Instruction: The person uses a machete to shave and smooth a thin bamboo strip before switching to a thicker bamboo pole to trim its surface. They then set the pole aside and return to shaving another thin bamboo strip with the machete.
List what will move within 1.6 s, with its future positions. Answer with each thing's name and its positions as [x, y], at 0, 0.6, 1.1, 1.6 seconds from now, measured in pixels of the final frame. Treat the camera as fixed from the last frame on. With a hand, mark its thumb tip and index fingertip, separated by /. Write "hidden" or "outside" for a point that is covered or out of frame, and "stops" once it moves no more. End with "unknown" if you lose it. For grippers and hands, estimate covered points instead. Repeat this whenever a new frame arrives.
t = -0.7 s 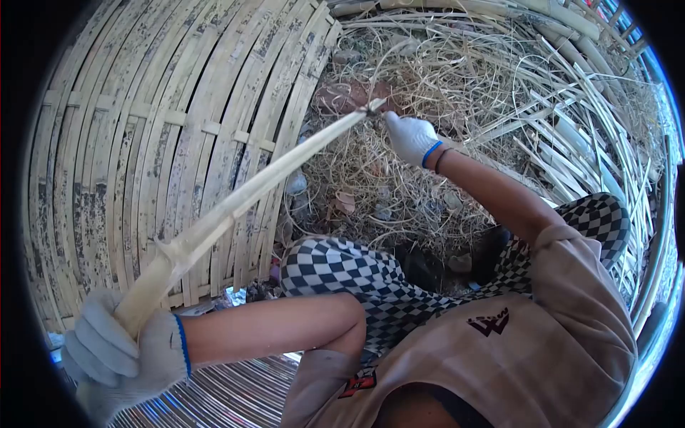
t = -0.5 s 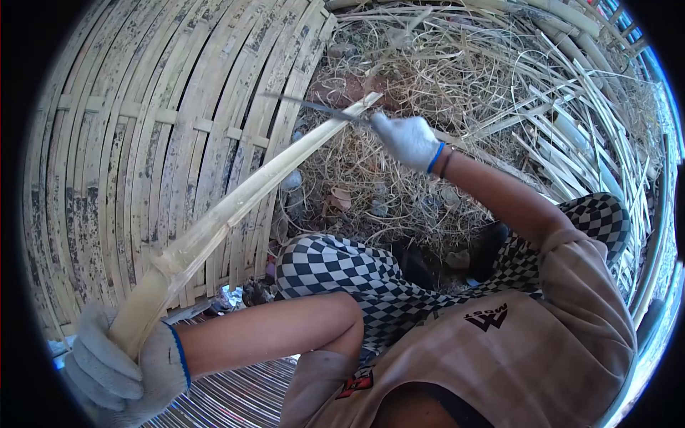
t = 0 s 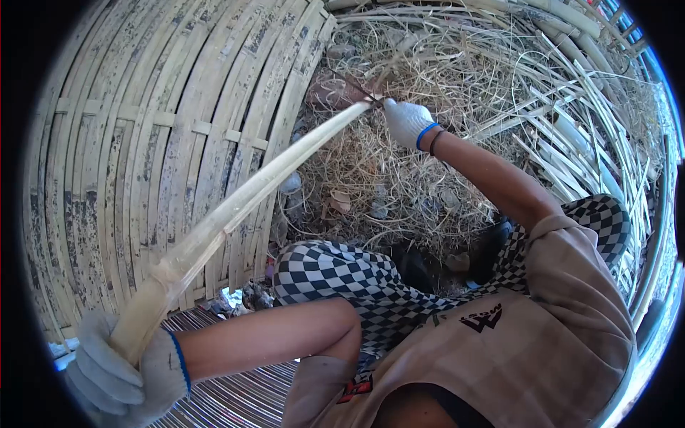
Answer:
long bamboo strip: [231, 210] [213, 215] [103, 370] hidden
machete: [364, 92] [400, 109] [345, 46] [107, 162]
right hand: [394, 120]/[394, 112] [403, 132]/[408, 135] [401, 144]/[395, 122] [367, 320]/[391, 295]

